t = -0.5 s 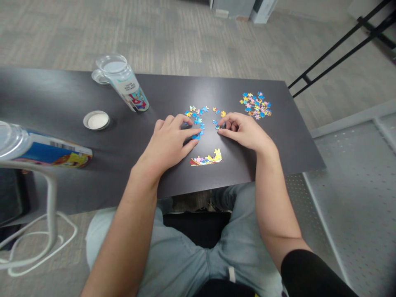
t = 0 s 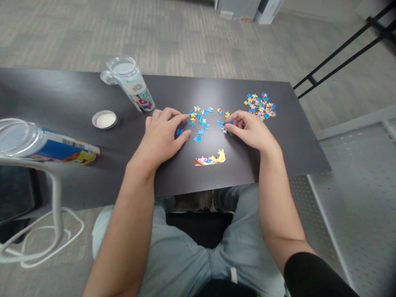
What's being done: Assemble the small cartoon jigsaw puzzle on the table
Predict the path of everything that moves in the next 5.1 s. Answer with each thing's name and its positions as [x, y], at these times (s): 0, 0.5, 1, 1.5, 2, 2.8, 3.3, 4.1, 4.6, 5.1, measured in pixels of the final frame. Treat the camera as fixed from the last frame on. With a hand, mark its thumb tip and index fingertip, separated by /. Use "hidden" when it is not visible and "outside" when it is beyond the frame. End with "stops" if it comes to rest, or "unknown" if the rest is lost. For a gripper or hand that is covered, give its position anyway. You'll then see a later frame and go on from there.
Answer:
blue puzzle piece with orange tip: [192, 123] [192, 123] [191, 125] [203, 126] [218, 134] [221, 145] stops
yellow and blue puzzle piece: [194, 117] [194, 117] [194, 117] [194, 117] [194, 117] [194, 117] [194, 117] [194, 117] [190, 121] [189, 123]
left hand: [187, 131]/[190, 120] [191, 130]/[192, 125] [188, 128]/[188, 124] [199, 128]/[199, 127] [210, 136]/[207, 132] [197, 133]/[198, 129] [187, 125]/[188, 121] [188, 124]/[186, 123] [187, 121]/[191, 121] [186, 125]/[187, 123]
right hand: [225, 127]/[225, 125] [224, 127]/[225, 124] [223, 127]/[225, 125] [217, 130]/[217, 124] [216, 139]/[214, 134] [219, 150]/[218, 146] [217, 143]/[219, 140] [221, 128]/[222, 125] [233, 119]/[234, 115] [224, 128]/[227, 126]

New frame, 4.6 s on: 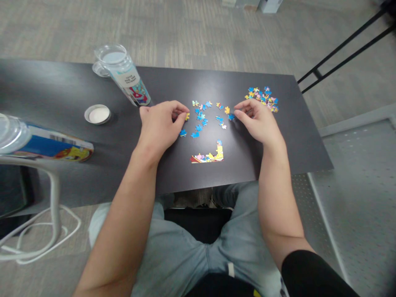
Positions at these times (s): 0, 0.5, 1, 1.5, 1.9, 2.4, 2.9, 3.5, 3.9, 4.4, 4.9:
blue and red puzzle piece: hidden hidden hidden [166, 131] [166, 131] [164, 134] [183, 151] [189, 159] [192, 161] [196, 159] [196, 159]
left hand: [184, 116]/[188, 116] [184, 120]/[184, 118] [178, 122]/[178, 121] [164, 129]/[163, 123] [165, 135]/[168, 131] [167, 138]/[170, 130] [183, 155]/[186, 151] [190, 163]/[193, 159] [194, 158]/[192, 152] [197, 148]/[196, 142] [183, 123]/[186, 121]
right hand: [233, 114]/[234, 110] [223, 124]/[227, 122] [221, 129]/[226, 127] [221, 122]/[228, 123] [224, 115]/[229, 116] [227, 108]/[235, 110] [225, 110]/[232, 112] [227, 109]/[231, 109] [226, 109]/[230, 109] [225, 106]/[232, 110] [227, 104]/[233, 107]

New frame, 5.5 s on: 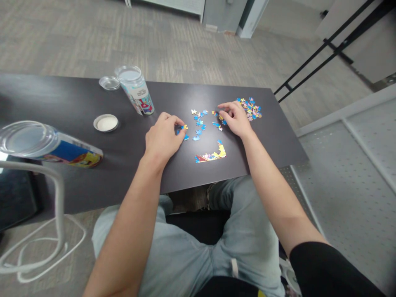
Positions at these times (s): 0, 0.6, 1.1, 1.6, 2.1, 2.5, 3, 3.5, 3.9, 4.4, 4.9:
blue edge puzzle piece: [205, 112] [205, 112] [207, 113] [205, 113] [196, 122] [190, 154] [194, 161] stops
left hand: [182, 130]/[183, 128] [183, 131]/[186, 128] [178, 128]/[182, 125] [181, 127]/[183, 123] [197, 128]/[196, 128] [188, 153]/[185, 156] [192, 158]/[187, 161] [195, 156]/[190, 159] [198, 158]/[190, 158] [199, 161]/[190, 159] [185, 130]/[184, 127]
right hand: [221, 113]/[218, 108] [209, 114]/[207, 105] [210, 116]/[208, 113] [204, 116]/[207, 112] [195, 129]/[202, 123] [204, 117]/[208, 116] [199, 121]/[201, 117] [197, 121]/[201, 116] [195, 123]/[201, 118] [197, 121]/[203, 115] [224, 112]/[224, 109]

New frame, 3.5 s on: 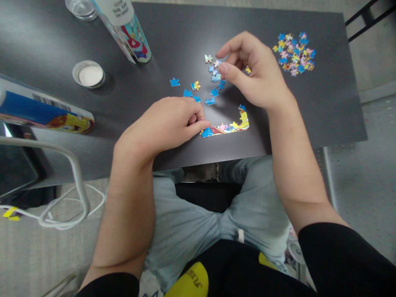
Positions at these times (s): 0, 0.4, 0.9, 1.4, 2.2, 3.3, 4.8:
yellow and blue puzzle piece: [196, 86] [196, 86] [196, 86] [196, 86] [194, 83] [186, 127] [187, 128]
left hand: [206, 125]/[199, 130] [210, 129]/[200, 128] [211, 133]/[199, 129] [194, 89]/[192, 84] [196, 82]/[198, 79] [189, 124]/[185, 128] [190, 132]/[182, 128]
right hand: [212, 70]/[217, 64] [208, 73]/[217, 67] [211, 70]/[220, 64] [254, 57]/[253, 55] [247, 76]/[244, 67] [236, 66]/[241, 60] [240, 67]/[232, 58]

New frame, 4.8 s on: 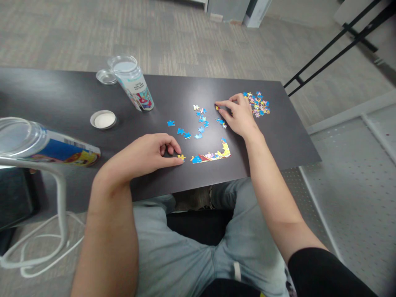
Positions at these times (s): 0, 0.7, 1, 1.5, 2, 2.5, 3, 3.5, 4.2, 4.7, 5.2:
yellow and red puzzle piece: [217, 107] [220, 111] [219, 111] [218, 114] [197, 138] [189, 160] [191, 161] stops
left hand: [184, 162]/[177, 157] [183, 163]/[178, 159] [184, 163]/[178, 159] [185, 163]/[179, 159] [184, 164]/[179, 158] [185, 165]/[180, 158] [187, 165]/[180, 158] [187, 164]/[180, 158] [196, 165]/[192, 159] [193, 161]/[192, 159] [192, 163]/[185, 157]
right hand: [221, 111]/[215, 105] [221, 114]/[219, 111] [222, 116]/[217, 111] [220, 119]/[218, 114] [196, 140]/[198, 136] [186, 167]/[191, 162] [187, 163]/[193, 158] [193, 161]/[193, 155] [199, 162]/[196, 159] [198, 161]/[195, 160] [199, 164]/[195, 165]

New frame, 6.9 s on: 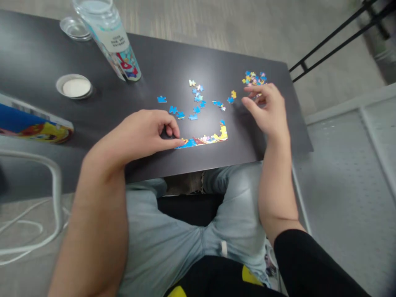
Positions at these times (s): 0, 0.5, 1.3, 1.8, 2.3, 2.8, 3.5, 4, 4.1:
golden yellow puzzle piece: [234, 95] [235, 96] [175, 120] [173, 139] [176, 138] stops
left hand: [188, 143]/[176, 142] [184, 126]/[171, 131] [180, 152]/[173, 135] [181, 149]/[169, 139] [182, 150]/[172, 138] [176, 120]/[168, 119] [176, 110]/[168, 102] [183, 139]/[171, 104] [182, 143]/[171, 105]
right hand: [241, 99]/[242, 92] [235, 99]/[232, 94] [176, 132]/[182, 117] [174, 144]/[174, 140] [173, 144]/[178, 137] [219, 72]/[227, 75] [194, 90]/[191, 85] [188, 93]/[193, 84] [182, 94]/[187, 85]

